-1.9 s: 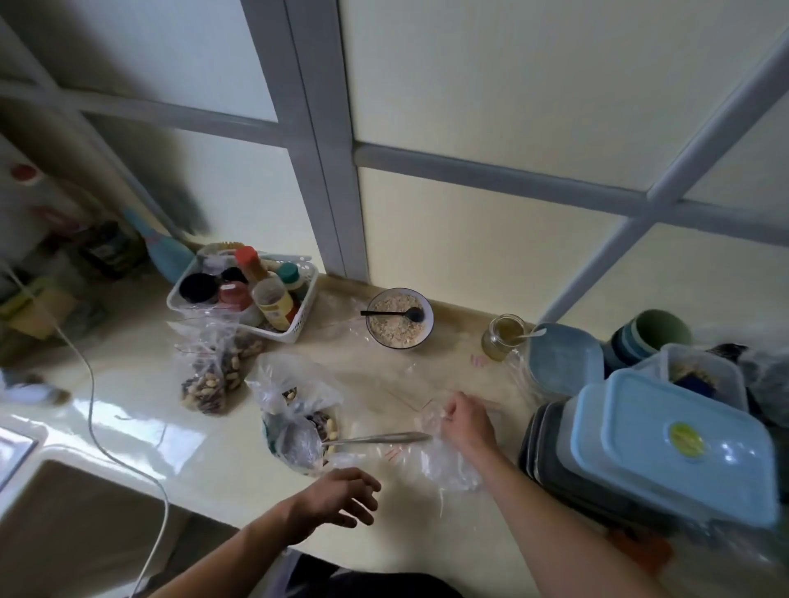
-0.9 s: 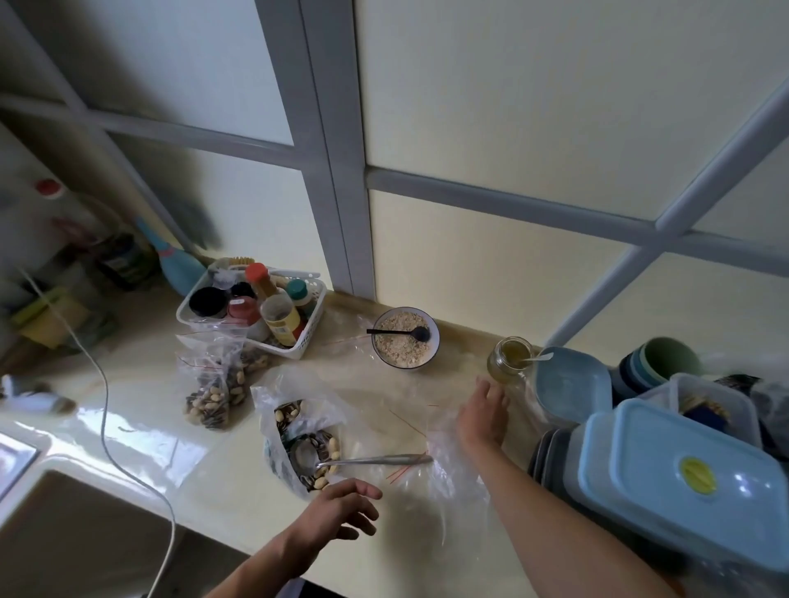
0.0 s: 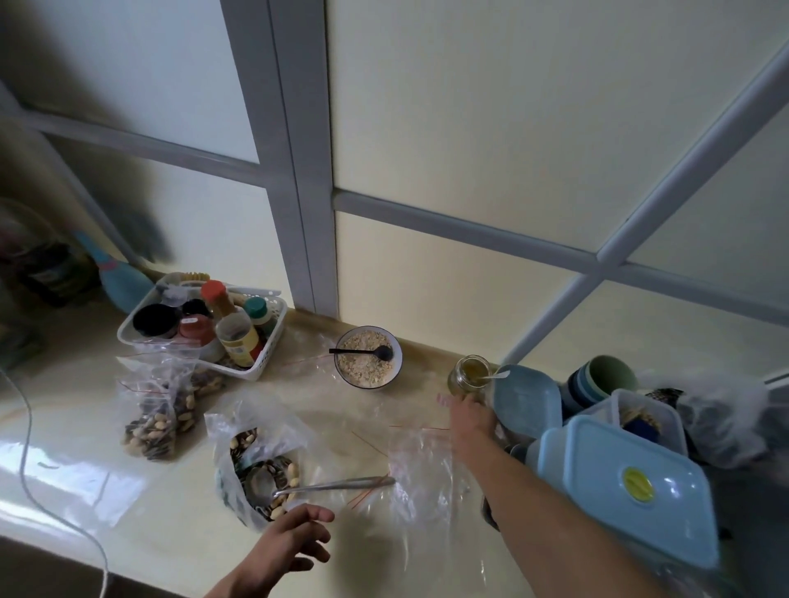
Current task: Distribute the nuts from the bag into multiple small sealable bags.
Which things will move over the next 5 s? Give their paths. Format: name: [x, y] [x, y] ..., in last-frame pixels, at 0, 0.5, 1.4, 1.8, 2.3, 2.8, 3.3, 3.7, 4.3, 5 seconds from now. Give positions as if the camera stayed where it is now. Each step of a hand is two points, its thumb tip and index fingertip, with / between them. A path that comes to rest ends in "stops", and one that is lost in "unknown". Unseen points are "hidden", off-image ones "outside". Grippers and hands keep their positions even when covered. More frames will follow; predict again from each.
small clear zip bag: hidden hidden [317, 538] [279, 538] [271, 516] [264, 526] [282, 524] [272, 518] [258, 508] [248, 521]
left hand: [324, 535]/[333, 524] [319, 551]/[329, 537] [304, 509]/[312, 479] [273, 517]/[274, 513] [269, 499]/[265, 512] [266, 497]/[265, 515] [258, 504]/[246, 514] [236, 494]/[213, 497] [263, 469]/[246, 483] [261, 576]/[298, 448]
right hand: [464, 419]/[450, 383] [480, 399]/[482, 391] [326, 482]/[339, 502] [292, 486]/[307, 514] [315, 487]/[323, 476] [276, 505]/[279, 499] [328, 506]/[324, 503] [314, 511]/[317, 498] [293, 509]/[279, 495] [280, 527]/[248, 470]

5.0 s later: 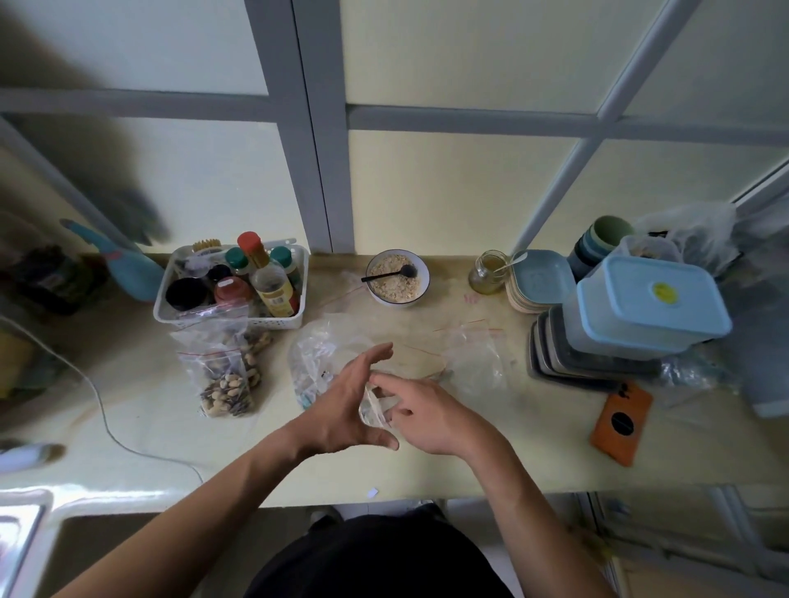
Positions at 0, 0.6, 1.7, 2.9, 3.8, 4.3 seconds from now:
small clear zip bag: [375, 409] [394, 389] [369, 386] [316, 418] [302, 404] [322, 391]
long metal spoon: [405, 401] [405, 401] [405, 401] [389, 380] [375, 354] [388, 359]
large plastic bag of nuts: [330, 370] [330, 370] [330, 370] [322, 404] [323, 388] [331, 387]
left hand: [403, 441]/[391, 347] [426, 421]/[398, 345] [380, 387]/[350, 360] [304, 390]/[279, 400] [296, 377]/[305, 376] [327, 389]/[331, 378]
right hand: [402, 406]/[359, 372] [406, 383]/[397, 380] [439, 386]/[433, 379] [415, 369]/[410, 354] [379, 349]/[378, 339] [385, 353]/[395, 361]

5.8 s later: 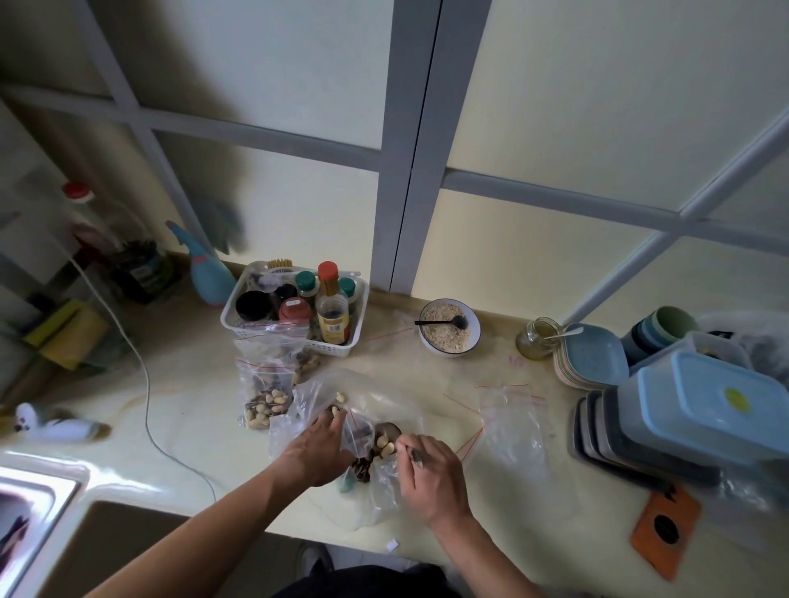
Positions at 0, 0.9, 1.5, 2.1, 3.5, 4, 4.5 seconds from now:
small clear zip bag: [354, 438] [340, 439] [340, 459] [354, 455] [325, 416] [341, 447] [343, 425]
long metal spoon: [402, 449] [367, 467] [408, 442] [396, 450] [383, 449] [387, 457] [414, 414]
large plastic bag of nuts: [351, 444] [351, 445] [340, 449] [344, 446] [341, 444] [341, 447] [361, 419]
left hand: [350, 446]/[343, 404] [336, 448]/[333, 428] [337, 467]/[347, 422] [367, 466]/[342, 411] [340, 415]/[325, 388] [350, 444]/[343, 441] [348, 422]/[347, 415]
right hand: [406, 444]/[403, 452] [377, 487]/[367, 485] [402, 439]/[389, 442] [382, 447]/[370, 452] [393, 445]/[383, 454] [373, 447]/[371, 445] [417, 409]/[421, 413]

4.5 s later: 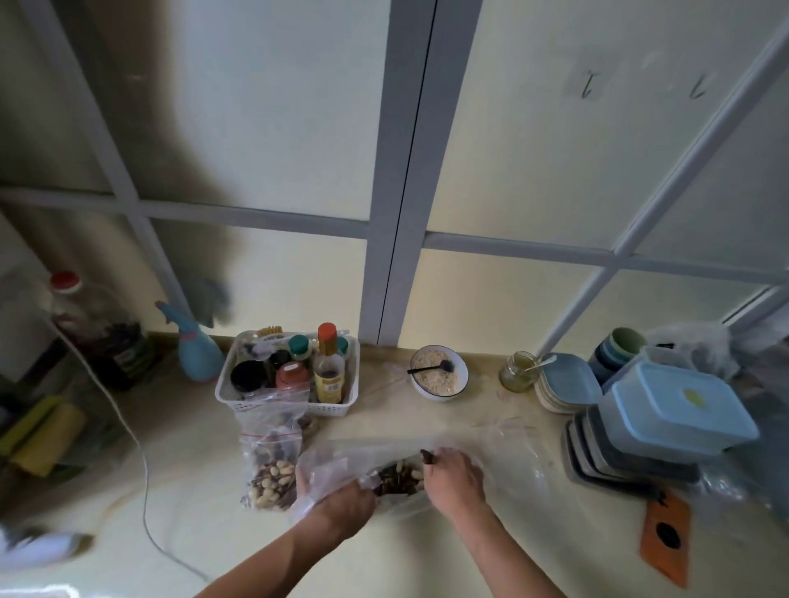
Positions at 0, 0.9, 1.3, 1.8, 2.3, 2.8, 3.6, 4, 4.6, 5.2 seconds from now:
small clear zip bag: [360, 483] [366, 490] [367, 489] [368, 493] [366, 493] [371, 500] [376, 498] [362, 496] [346, 504] [344, 509]
long metal spoon: [425, 461] [421, 485] [420, 489] [414, 495] [414, 498] [455, 480] [427, 518] [442, 489] [416, 491] [388, 505]
large plastic bag of nuts: [376, 475] [383, 489] [378, 491] [370, 490] [365, 493] [374, 497] [374, 502] [373, 502] [368, 503] [367, 505]
left hand: [366, 479]/[361, 473] [383, 504]/[376, 479] [378, 509]/[376, 476] [386, 502]/[379, 487] [381, 509]/[378, 493] [379, 516]/[376, 498] [396, 503]/[377, 475] [385, 521]/[361, 483] [355, 506]/[328, 487] [358, 509]/[331, 494]
right hand: [428, 455]/[431, 458] [424, 482]/[419, 480] [420, 510]/[411, 477] [416, 486]/[407, 488] [417, 491]/[405, 493] [461, 470]/[444, 477] [410, 514]/[397, 504] [449, 489]/[434, 487] [422, 478]/[418, 487] [391, 498]/[385, 520]

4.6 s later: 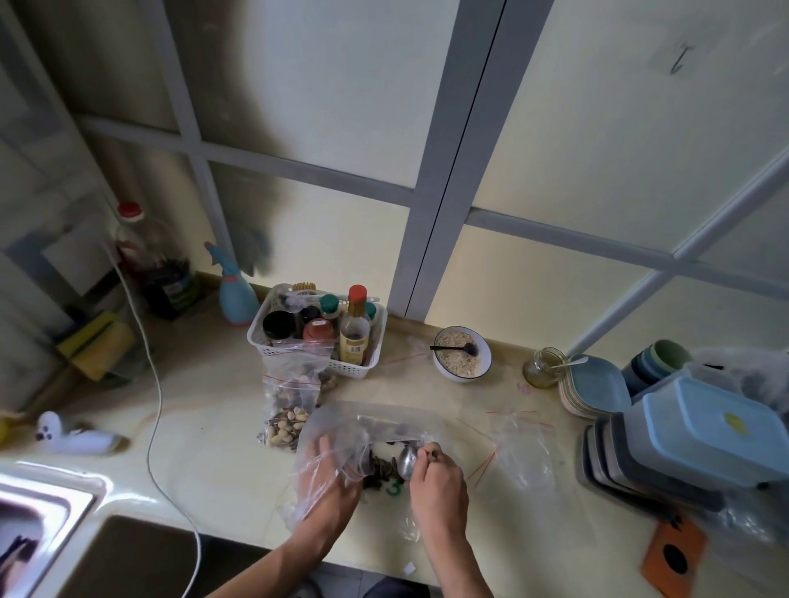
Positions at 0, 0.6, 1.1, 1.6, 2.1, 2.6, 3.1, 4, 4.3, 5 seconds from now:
small clear zip bag: [351, 456] [349, 460] [348, 462] [368, 469] [380, 463] [366, 465] [343, 457] [335, 486] [333, 486] [338, 494]
long metal spoon: [420, 459] [391, 467] [396, 459] [436, 455] [431, 471] [410, 477] [406, 472] [347, 451] [342, 455] [378, 469]
large plastic bag of nuts: [372, 460] [371, 461] [365, 460] [375, 460] [373, 462] [374, 459] [368, 461] [359, 461] stops
left hand: [360, 459]/[337, 438] [362, 463]/[339, 444] [354, 481]/[334, 438] [374, 494]/[359, 460] [389, 490]/[375, 457] [386, 472]/[371, 444] [331, 495]/[334, 460] [344, 504]/[335, 464] [345, 501]/[340, 456] [342, 501]/[334, 473]
right hand: [427, 448]/[423, 455] [395, 460]/[386, 479] [392, 452]/[380, 453] [442, 449]/[424, 449] [431, 465]/[416, 465] [405, 473]/[392, 464] [412, 471]/[403, 474] [343, 443]/[338, 450] [337, 448]/[333, 455] [374, 458]/[365, 451]

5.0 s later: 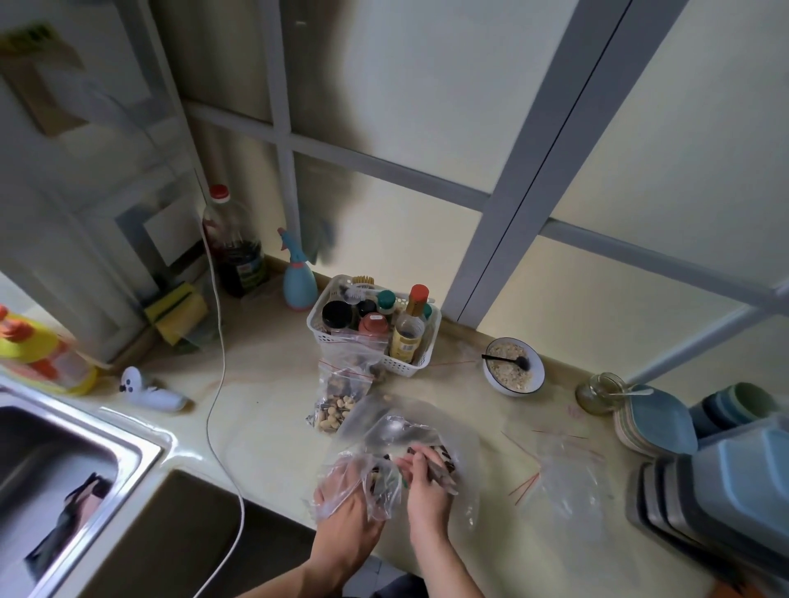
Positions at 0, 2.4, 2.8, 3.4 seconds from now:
small clear zip bag: [381, 487] [403, 463] [383, 453] [389, 455]
long metal spoon: [422, 470] [436, 466] [428, 460] [465, 459]
left hand: [385, 495]/[379, 466] [400, 482]/[396, 445] [383, 463]/[381, 450] [398, 460]/[402, 454]
right hand: [419, 458]/[410, 450] [431, 478]/[435, 469] [424, 449]/[413, 454] [457, 449]/[441, 448]

